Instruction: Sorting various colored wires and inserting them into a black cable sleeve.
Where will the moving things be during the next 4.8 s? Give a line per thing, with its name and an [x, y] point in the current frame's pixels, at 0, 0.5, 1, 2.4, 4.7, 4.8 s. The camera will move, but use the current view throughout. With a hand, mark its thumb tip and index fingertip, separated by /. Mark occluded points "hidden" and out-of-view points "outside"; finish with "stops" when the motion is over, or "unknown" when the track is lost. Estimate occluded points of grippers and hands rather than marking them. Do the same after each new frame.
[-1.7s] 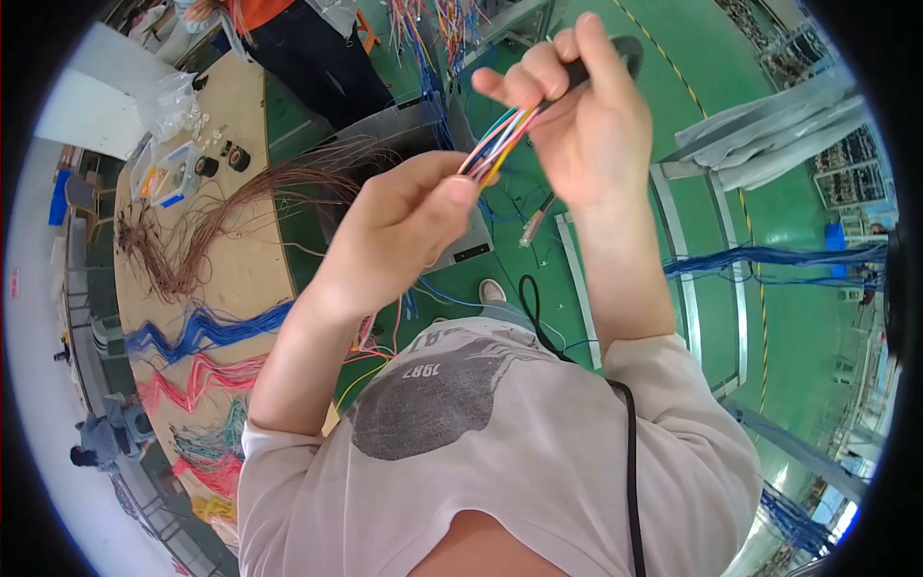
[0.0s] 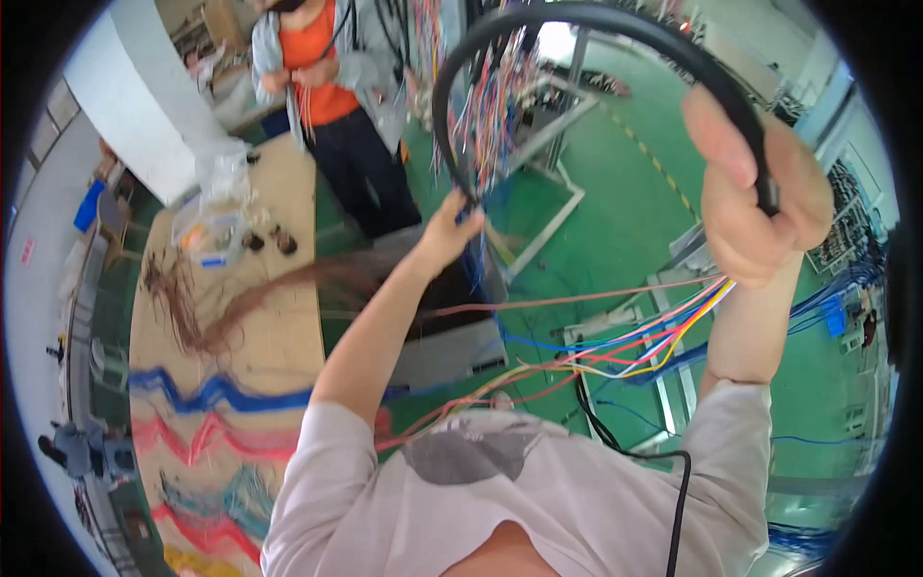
black sleeved cable with colored wires: [591, 17] hidden outside outside hidden hidden
left hand: [477, 215]/[471, 199] [231, 33]/[230, 31] unknown

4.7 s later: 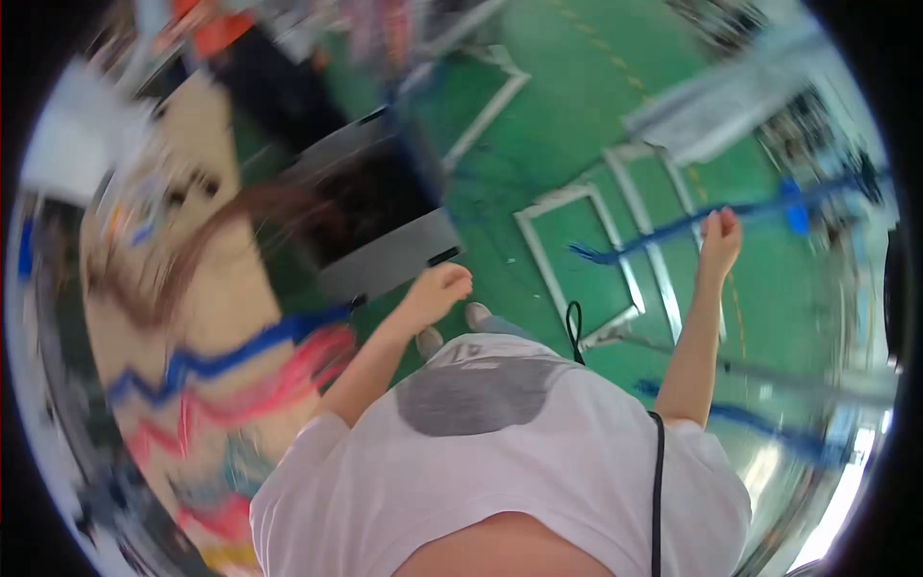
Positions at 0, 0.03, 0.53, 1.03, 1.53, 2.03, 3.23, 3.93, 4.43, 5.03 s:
bunch of assorted colored wires: hidden hidden [354, 270] [220, 281] [265, 326] [270, 325] [228, 315] [241, 369] [227, 399] [264, 396]
left hand: [460, 286]/[460, 281] [448, 303]/[447, 297] [393, 429]/[389, 424] [346, 401]/[347, 398] [283, 371]/[288, 368] [294, 369]/[297, 365] [268, 329]/[276, 324] [215, 385]/[216, 373] [252, 436]/[252, 423] [264, 433]/[269, 426]
right hand: [713, 206]/[717, 205] [676, 209]/[679, 206] [414, 305]/[417, 298] [259, 276]/[260, 266] [290, 328]/[298, 321] [284, 334]/[290, 328] unknown

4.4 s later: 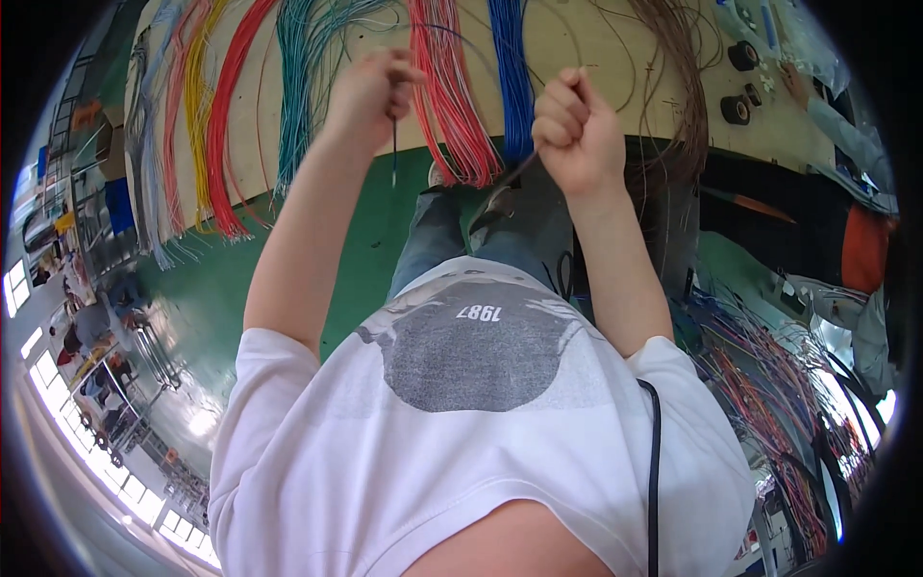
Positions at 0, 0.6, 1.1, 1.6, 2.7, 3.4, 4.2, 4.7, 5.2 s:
bunch of assorted colored wires: [469, 46] [454, 89] [419, 97] [427, 124] [409, 150] [369, 123] [366, 126] [351, 169] [311, 154]
left hand: [395, 57]/[418, 62] [394, 98]/[403, 115] [410, 103]/[423, 113] [418, 136]/[435, 143] [372, 155]/[390, 155] [304, 169]/[304, 166] [341, 190]/[340, 195] [295, 173]/[291, 174] [246, 172]/[251, 173]
right hand: [575, 71]/[571, 83] [703, 37]/[690, 34] [417, 146]/[405, 145] [422, 217]/[412, 207] [401, 181]/[396, 202] [357, 138]/[364, 146] [360, 155]/[368, 162] [346, 198]/[346, 202] [304, 174]/[302, 185]

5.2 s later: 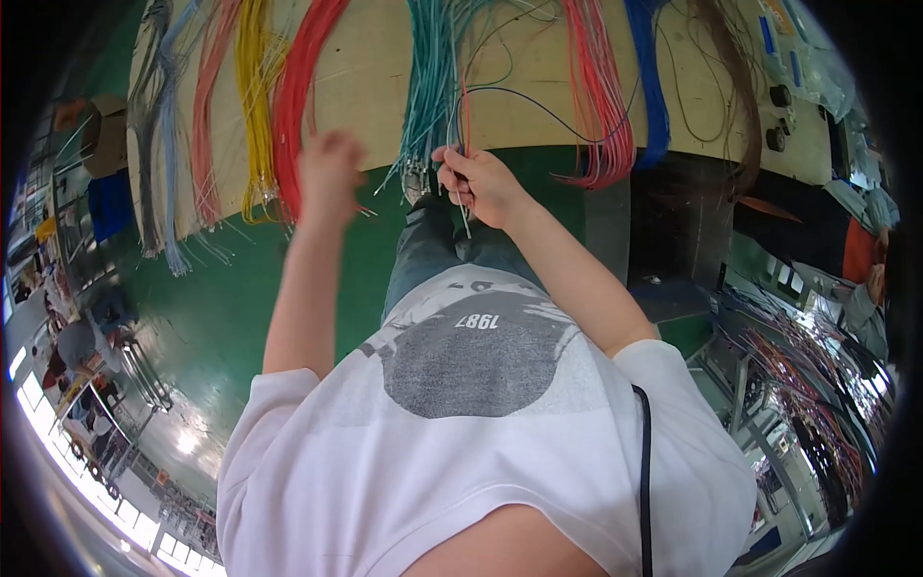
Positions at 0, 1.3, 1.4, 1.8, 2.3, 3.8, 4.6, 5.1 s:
bunch of assorted colored wires: [461, 130] [462, 137] [462, 136] [440, 132] [433, 134] [351, 144] stops
left hand: [351, 141]/[355, 143] [238, 178]/[234, 173] [242, 170]/[240, 164] [272, 129]/[276, 131] [266, 144]/[266, 148] [219, 166]/[214, 166] [206, 147]/[206, 150] [191, 148]/[195, 152]
right hand: [447, 151]/[443, 164] [458, 149]/[453, 172] [458, 151]/[451, 174] [436, 145]/[425, 166] [425, 146]/[416, 168] [354, 160]/[355, 183] [364, 155]/[362, 177] [352, 161]/[353, 183]

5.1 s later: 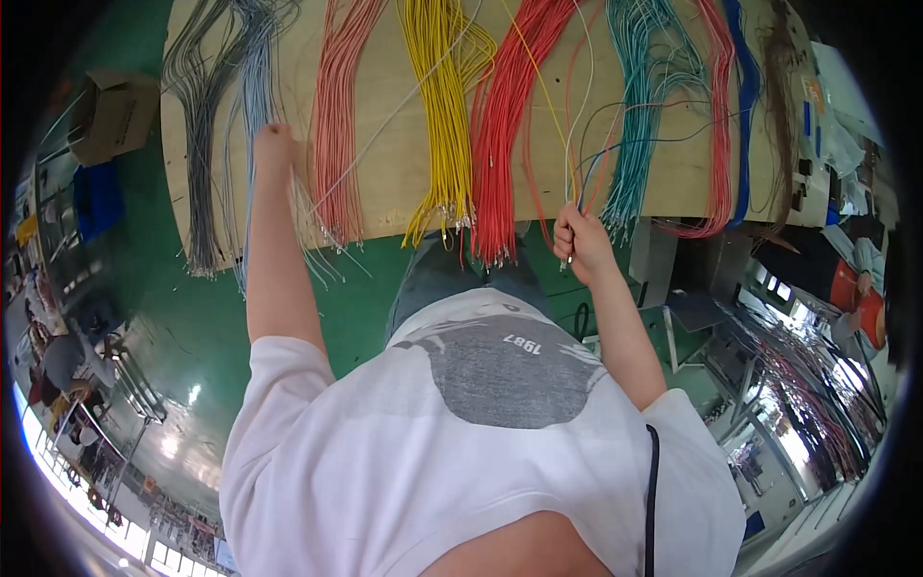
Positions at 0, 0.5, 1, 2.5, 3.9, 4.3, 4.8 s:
pale pink wire: hidden [289, 63] [453, 68] [517, 114] [535, 107] stops
left hand: [283, 124]/[283, 129] [280, 73]/[279, 66] [497, 106]/[512, 109] [552, 167]/[549, 174] [579, 179]/[574, 180] [570, 176]/[568, 180] [559, 172]/[562, 176]
right hand: [569, 204]/[568, 226] [577, 201]/[575, 218] [562, 200]/[538, 203] [538, 208]/[526, 214] [574, 202]/[546, 227] [579, 200]/[551, 222] [567, 197]/[543, 217]

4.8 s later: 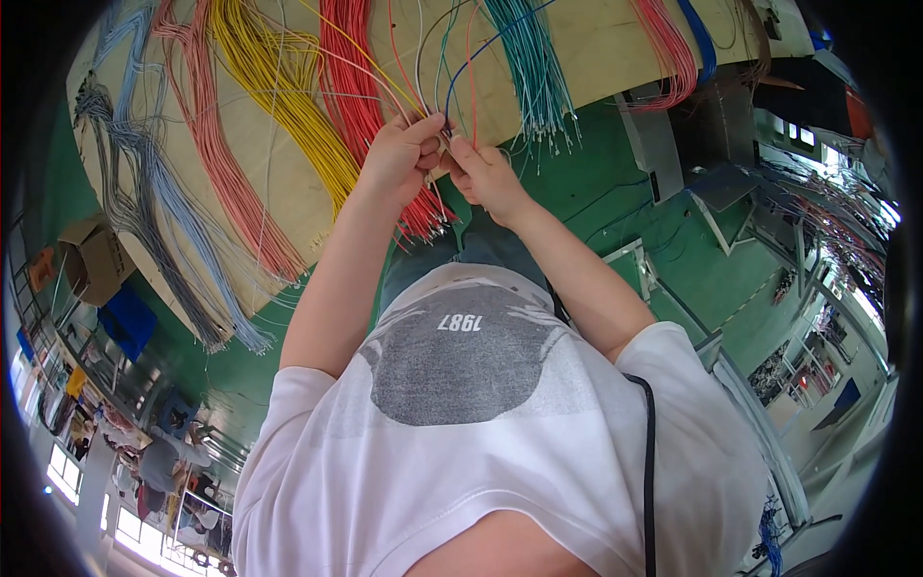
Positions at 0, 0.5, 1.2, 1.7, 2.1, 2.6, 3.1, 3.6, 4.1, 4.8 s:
bunch of assorted colored wires: [444, 121] [491, 108] [476, 133] [496, 104] [447, 132] [443, 105] [467, 126] stops
pale pink wire: [372, 75] [367, 71] [371, 70] [381, 70] [372, 71] [382, 77] [371, 71] [379, 44] [370, 48] [388, 53]
left hand: [438, 115]/[445, 117] [412, 117]/[423, 117] [400, 118]/[416, 123] [428, 121]/[448, 125] [424, 126]/[441, 132] [446, 111]/[443, 124] [419, 113]/[434, 116] [437, 87]/[435, 99] [444, 90]/[435, 102] [446, 96]/[445, 104]
right hand: [457, 137]/[445, 171] [515, 121]/[500, 146] [475, 159]/[488, 164] [484, 132]/[484, 140] [434, 160]/[438, 160] [451, 155]/[467, 160] [454, 159]/[463, 165] [461, 163]/[472, 166] stops

